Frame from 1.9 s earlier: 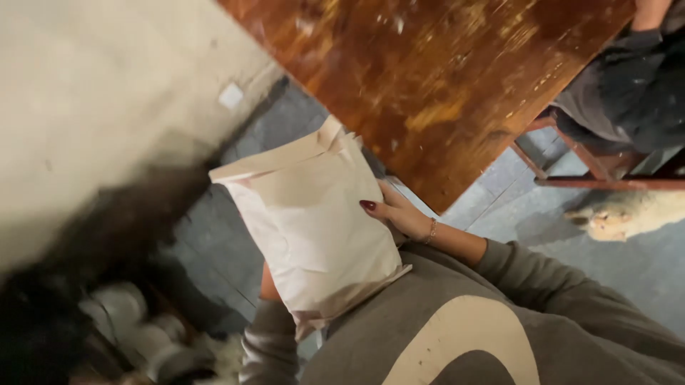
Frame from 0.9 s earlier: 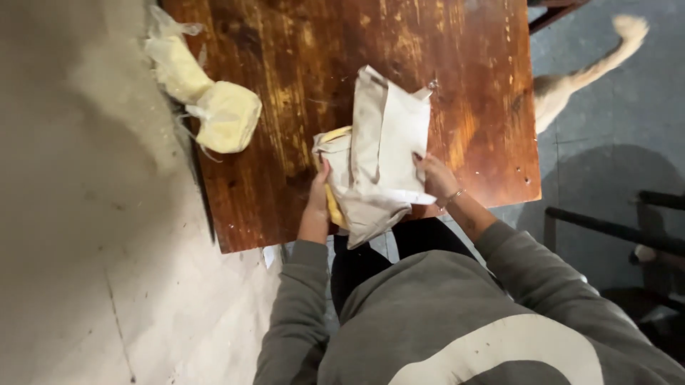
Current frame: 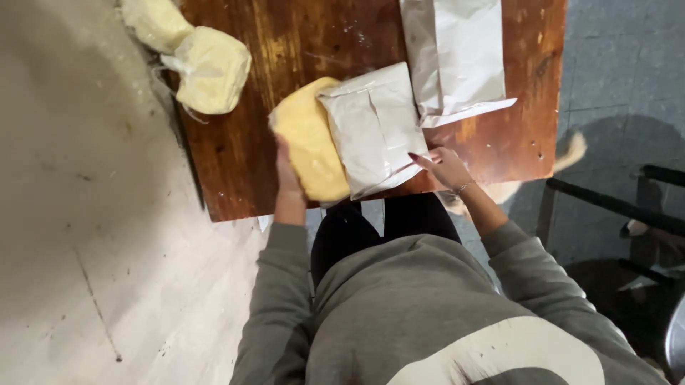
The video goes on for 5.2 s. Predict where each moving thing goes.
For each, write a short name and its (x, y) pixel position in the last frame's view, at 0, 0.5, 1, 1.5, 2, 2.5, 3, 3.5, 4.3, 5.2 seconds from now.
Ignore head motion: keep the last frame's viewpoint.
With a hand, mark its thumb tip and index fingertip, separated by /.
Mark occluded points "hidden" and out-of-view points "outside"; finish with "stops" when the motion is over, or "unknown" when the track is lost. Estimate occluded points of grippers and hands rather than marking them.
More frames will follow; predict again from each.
white paper-wrapped package: (375, 130) (381, 129) (370, 135) (363, 109) (365, 107) (366, 105) (364, 103) (366, 105) (367, 132) (370, 134)
plastic-wrapped yellow cheese slices: (310, 141) (269, 118) outside (244, 7) stops
left hand: (278, 136)/(307, 122) (210, 121)/(242, 97) outside (337, 121)/(331, 95) (361, 161)/(365, 123) (361, 167)/(364, 121) (371, 167)/(364, 121) (343, 103)/(327, 73) (320, 132)/(315, 134) (323, 135)/(327, 116)
right hand: (413, 156)/(426, 155) (409, 156)/(426, 151) (410, 166)/(415, 171) (405, 160)/(412, 143) (371, 168)/(383, 155) (375, 146)/(373, 149) (380, 136)/(373, 142) (389, 138)/(387, 146) (387, 159)/(407, 142) (352, 151)/(341, 133)

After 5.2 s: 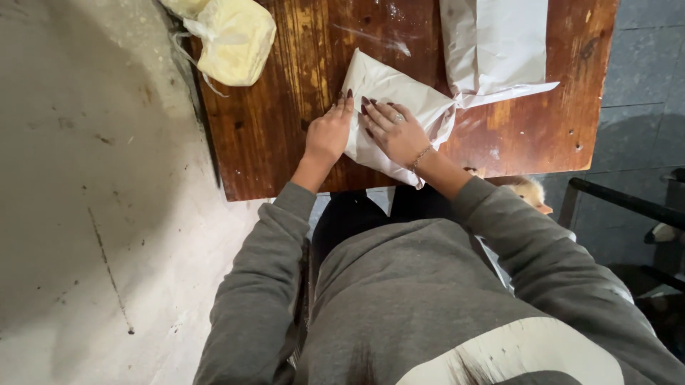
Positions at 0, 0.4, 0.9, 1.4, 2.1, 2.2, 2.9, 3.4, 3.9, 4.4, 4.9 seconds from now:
white paper-wrapped package: (394, 118) (396, 119) (397, 117) (396, 121) (394, 119) (395, 120) (397, 120) (389, 127) (385, 133) stops
left hand: (343, 117)/(349, 98) (347, 120)/(344, 101) (346, 117)/(344, 104) (345, 116)/(343, 106) (342, 116)/(346, 104) (342, 114)/(346, 102) (345, 124)/(339, 110) (337, 132)/(340, 117) (339, 130)/(339, 117) (337, 127)/(339, 124) (343, 125)/(342, 109)
right hand: (374, 134)/(364, 115) (369, 134)/(361, 117) (369, 135)/(363, 115) (371, 135)/(369, 114) (366, 136)/(363, 113) (366, 136)/(364, 112) (362, 111)/(364, 87) (363, 105)/(356, 100) (361, 100)/(358, 108) (360, 116)/(364, 114) (361, 83)/(355, 111)

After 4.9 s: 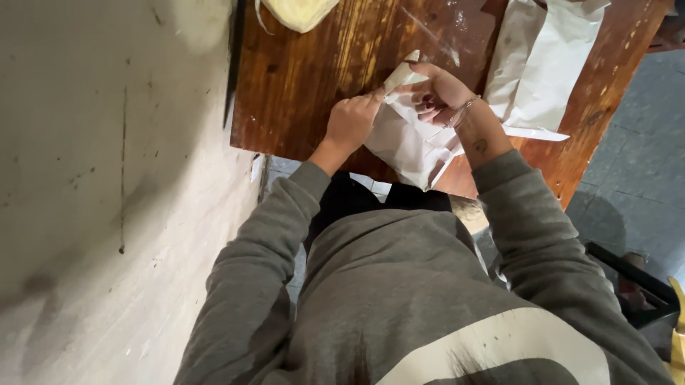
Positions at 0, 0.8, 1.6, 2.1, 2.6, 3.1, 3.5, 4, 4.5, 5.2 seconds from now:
white paper-wrapped package: (415, 123) (410, 121) (400, 115) (407, 112) (405, 112) stops
left hand: (376, 103)/(380, 86) (367, 83)/(367, 78) (347, 65)/(347, 63) (392, 131)/(386, 111) (402, 135)/(398, 116) (402, 128)/(393, 115) (394, 132)/(396, 112) (402, 149)/(400, 118) (405, 148)/(404, 114) (395, 142)/(384, 111)
right hand: (413, 67)/(395, 92) (384, 95)/(390, 73) (418, 77)/(416, 74) (439, 150)/(425, 134) (426, 154)/(421, 132) (425, 150)/(421, 127) (418, 133)/(412, 124) (429, 125)/(420, 122) (431, 122)/(423, 128) (453, 156)/(492, 129)

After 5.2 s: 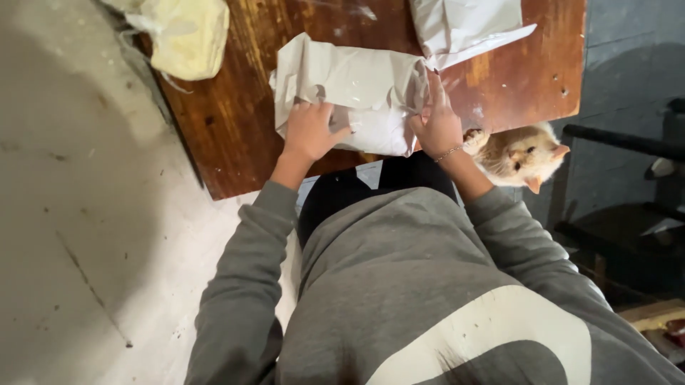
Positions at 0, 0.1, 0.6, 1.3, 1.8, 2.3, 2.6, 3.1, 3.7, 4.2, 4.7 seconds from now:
white paper-wrapped package: (468, 18) (468, 18) (468, 18) (468, 18) (468, 18) (468, 18) (468, 18) outside outside outside outside
white paper-wrapped package: (351, 94) (351, 95) (347, 94) (340, 98) (346, 98) (348, 96) (322, 69) (306, 52) (300, 37) stops
left hand: (349, 132)/(326, 107) (348, 135)/(328, 116) (342, 131)/(321, 107) (392, 163)/(408, 100) (383, 155)/(395, 103) (304, 132)/(297, 128) (290, 77)/(255, 59) (400, 95)/(399, 76) (452, 35)/outside (445, 6)/outside (444, 6)/outside
right hand: (414, 116)/(439, 69) (423, 114)/(450, 74) (405, 127)/(412, 115) (395, 128)/(401, 116) (419, 139)/(428, 134) (416, 117)/(427, 93) (388, 131)/(380, 115) (490, 22)/(499, 27) (481, 24)/(477, 34) outside outside

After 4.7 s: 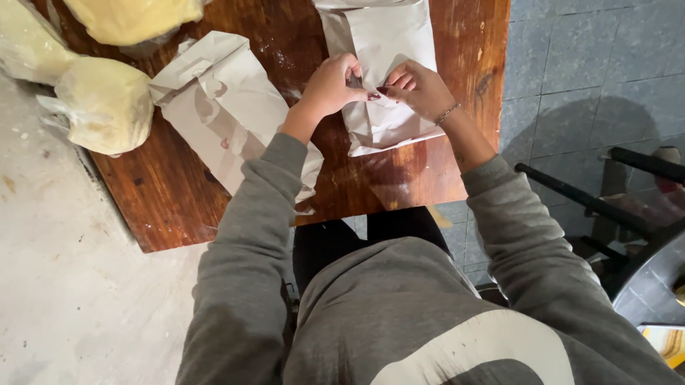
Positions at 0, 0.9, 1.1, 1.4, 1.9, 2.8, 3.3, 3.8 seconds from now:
white paper-wrapped package: (385, 73) (377, 81) (377, 87) (374, 91) (373, 84) (370, 58) (357, 57) (354, 62)
left hand: (370, 99)/(354, 75) (365, 121)/(353, 109) (361, 121)/(341, 104) (368, 107)/(363, 88) (334, 128)/(329, 117) (385, 90)/(358, 49) (387, 94)/(352, 49) (386, 100)/(349, 27)
right hand: (385, 91)/(390, 83) (362, 77)/(398, 72) (366, 77)/(399, 69) (368, 77)/(402, 68) (372, 78)/(401, 69) outside/(364, 23) outside/(366, 29) outside/(373, 20)

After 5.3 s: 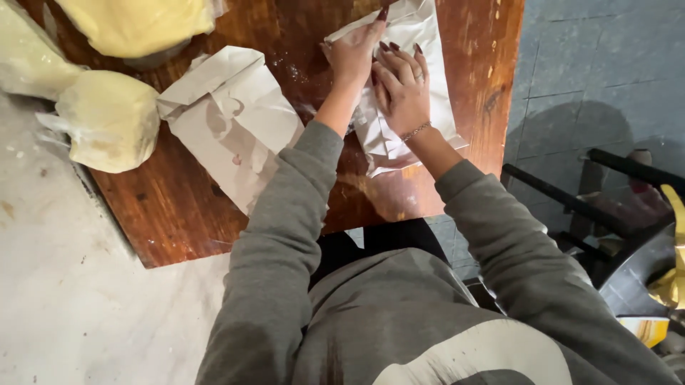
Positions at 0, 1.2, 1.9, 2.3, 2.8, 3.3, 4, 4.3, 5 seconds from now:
left hand: (377, 22)/(382, 21) (377, 41)/(377, 20) (396, 74)/(377, 24) (397, 74)/(377, 22) (407, 59)/(385, 23) (406, 59)/(395, 23) (401, 76)/(372, 39) (401, 76)/(371, 39) (399, 75)/(377, 30)
right hand: (377, 82)/(376, 61) (408, 60)/(413, 39) (410, 21)/(396, 31) (401, 21)/(393, 28) (431, 22)/(417, 24) (418, 15)/(412, 21) (393, 27)/(383, 39) (395, 18)/(390, 34) unknown

